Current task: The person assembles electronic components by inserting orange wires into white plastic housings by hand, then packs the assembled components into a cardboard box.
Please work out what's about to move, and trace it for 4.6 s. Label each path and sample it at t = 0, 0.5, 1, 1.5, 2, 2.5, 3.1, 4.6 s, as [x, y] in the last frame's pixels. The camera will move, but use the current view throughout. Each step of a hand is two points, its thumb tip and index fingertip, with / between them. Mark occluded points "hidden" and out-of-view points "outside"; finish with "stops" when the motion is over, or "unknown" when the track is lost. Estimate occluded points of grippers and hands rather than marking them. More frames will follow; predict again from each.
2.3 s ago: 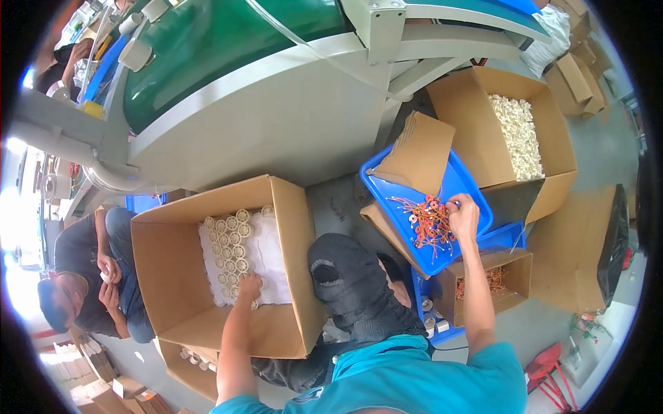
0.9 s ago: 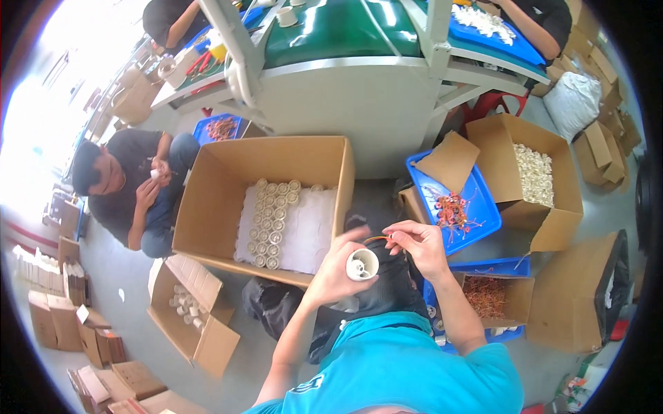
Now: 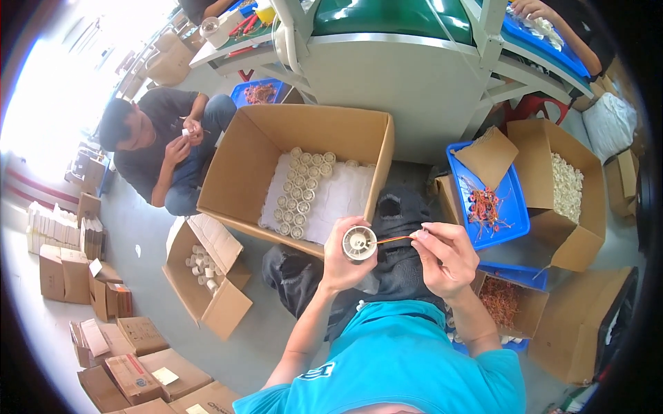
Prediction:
white plastic housing: [359, 243] [369, 249] [373, 247] [379, 259] [380, 264] [384, 265] [391, 260] hidden
orange wire lead: [395, 239] [389, 247] [380, 251] hidden hidden hidden hidden hidden
left hand: [375, 248]/[360, 220] [384, 254]/[368, 230] [386, 260]/[374, 229] [390, 272]/[387, 241] [392, 271]/[388, 247] [394, 273]/[392, 250] [401, 271]/[401, 245] outside
right hand: [414, 242]/[419, 232] [405, 250]/[402, 243] [386, 257]/[389, 245] [385, 264]/[379, 253] [383, 266]/[379, 257] [387, 267]/[384, 258] [397, 262]/[392, 249] [500, 289]/[504, 285]

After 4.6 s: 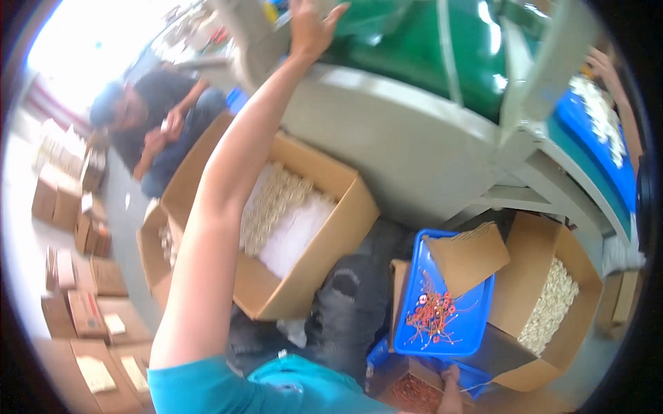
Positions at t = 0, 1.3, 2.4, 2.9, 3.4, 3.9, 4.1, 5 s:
white plastic housing: hidden hidden [246, 264] [275, 324] [261, 317] [271, 279] [301, 297] [309, 323]
orange wire lead: hidden hidden [405, 363] [267, 335] [270, 328] [291, 322] [287, 346] [259, 362]
left hand: [341, 5]/outside [273, 217]/[276, 193] [245, 303]/[257, 270] [250, 353]/[250, 338] [243, 347]/[237, 328] [230, 316]/[247, 290] [265, 339]/[270, 302] [278, 352]/[274, 331]
right hand: [442, 369]/[449, 366] [418, 358]/[424, 353] [401, 378]/[404, 368] [280, 350]/[281, 339] [295, 337]/[293, 325] [310, 343]/[312, 331] [308, 363]/[307, 358] [274, 370]/[265, 367]

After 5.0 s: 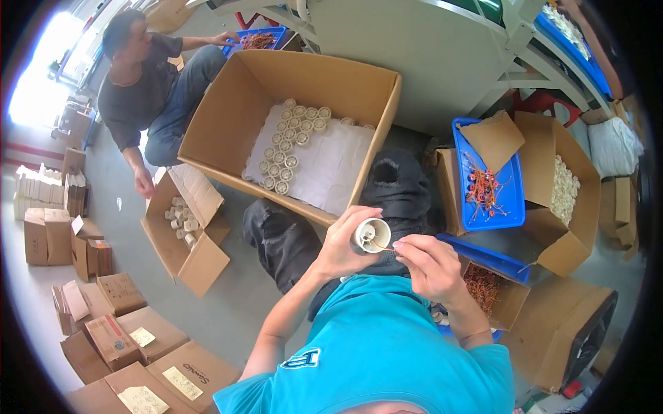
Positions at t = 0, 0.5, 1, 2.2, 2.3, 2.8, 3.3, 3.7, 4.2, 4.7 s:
white plastic housing: [372, 235] [375, 242] [373, 244] outside outside outside outside outside stops
white plastic housing: hidden hidden hidden hidden hidden hidden hidden hidden [325, 147] [347, 144]
orange wire lead: hidden hidden hidden hidden hidden hidden [504, 200] [491, 193] [472, 184] [448, 174]
left hand: [379, 249]/[380, 215] [387, 244]/[384, 225] [388, 248]/[386, 230] outside outside [314, 125]/[305, 113] [296, 157]/[291, 152] [317, 151]/[305, 141] [324, 149]/[316, 138] [362, 161]/[360, 142]
right hand: [400, 255]/[400, 244] [380, 245]/[377, 234] [379, 248]/[375, 239] [468, 206]/[472, 193] [475, 204]/[479, 192] [492, 197]/[494, 187] [501, 200]/[501, 196] [499, 194]/[502, 198] [524, 204]/[527, 201] [462, 186]/[464, 177]

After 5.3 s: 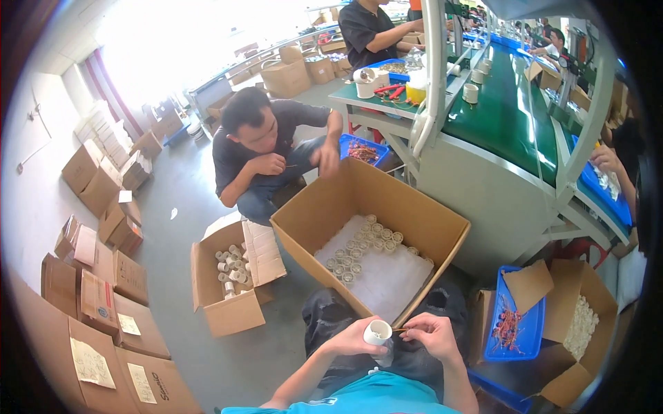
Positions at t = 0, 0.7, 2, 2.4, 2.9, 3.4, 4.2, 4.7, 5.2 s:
white plastic housing: [377, 333] [396, 303] [411, 315] [410, 316] [421, 312] [470, 261] hidden hidden [471, 99]
orange wire lead: [399, 330] [444, 297] hidden hidden hidden hidden hidden hidden hidden
orange wire lead: hidden hidden hidden hidden hidden hidden hidden [535, 333] [537, 317]
left hand: [386, 352]/[390, 335] [407, 312]/[400, 281] [419, 318]/[415, 301] [420, 319]/[412, 302] [429, 314]/[425, 296] [469, 262]/[477, 240] [445, 159]/[434, 144] [353, 276]/[354, 272] [411, 255]/[409, 253]
right hand: [409, 332]/[406, 325] [459, 308]/[464, 298] [413, 321]/[415, 311] [416, 319]/[414, 313] [424, 314]/[424, 307] [482, 297]/[489, 287] [514, 332]/[517, 328] [539, 337]/[544, 331] [550, 322]/[555, 318]

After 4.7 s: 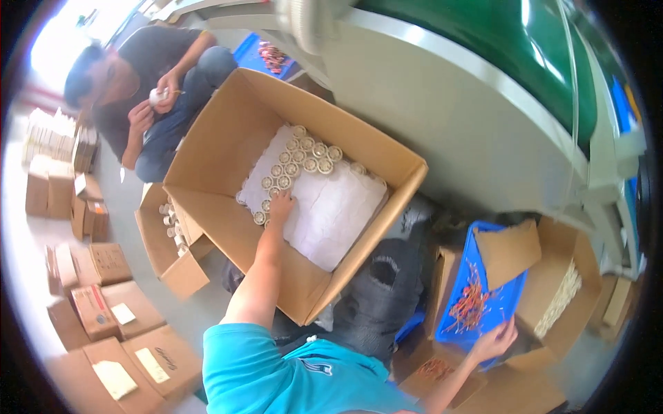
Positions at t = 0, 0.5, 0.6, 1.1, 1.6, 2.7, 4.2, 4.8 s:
white plastic housing: hidden [342, 188] [363, 206] [283, 377] [302, 384] [290, 346] [308, 371] [310, 374]
orange wire lead: [503, 316] [507, 308] [509, 306] [347, 321] [332, 345] [327, 356] hidden hidden
left hand: [290, 204]/[292, 198] [346, 191]/[346, 183] [361, 203]/[378, 184] [316, 355]/[312, 346] [321, 377]/[323, 358] [322, 333]/[311, 314] [331, 338]/[330, 329] [334, 339]/[328, 333]
right hand: [507, 324]/[514, 317] [522, 315]/[530, 310] [505, 312]/[513, 305] [365, 328]/[364, 317] [352, 344]/[346, 340] [352, 370]/[353, 368] [320, 352]/[319, 345] [319, 349]/[317, 343]

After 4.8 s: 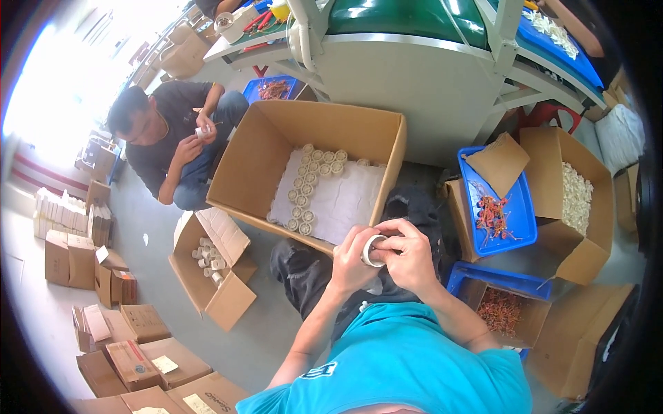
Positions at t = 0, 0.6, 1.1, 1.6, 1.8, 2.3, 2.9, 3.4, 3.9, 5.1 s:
white plastic housing: [374, 250] [383, 244] [373, 44] hidden hidden hidden outside outside hidden hidden
white plastic housing: hidden hidden hidden hidden hidden hidden [342, 170] [364, 264] [346, 252] [371, 253]
orange wire lead: hidden hidden hidden hidden hidden [522, 221] [425, 196] [385, 245] [399, 225] hidden
left hand: [385, 249]/[377, 231] [392, 244]/[387, 225] [388, 56]/[366, 30] outside [354, 70]/[343, 56] [313, 222]/[312, 220] [341, 175]/[352, 160] [368, 269]/[371, 249] [371, 261]/[346, 240] [390, 253]/[371, 235]
right hand: [375, 253]/[372, 245] [380, 249]/[378, 238] [483, 221]/[487, 209] [507, 217]/[510, 216] [505, 213]/[509, 213] [529, 223]/[532, 219] [444, 205]/[440, 196] [397, 251]/[390, 239] [420, 225]/[421, 210] [374, 259]/[371, 248]

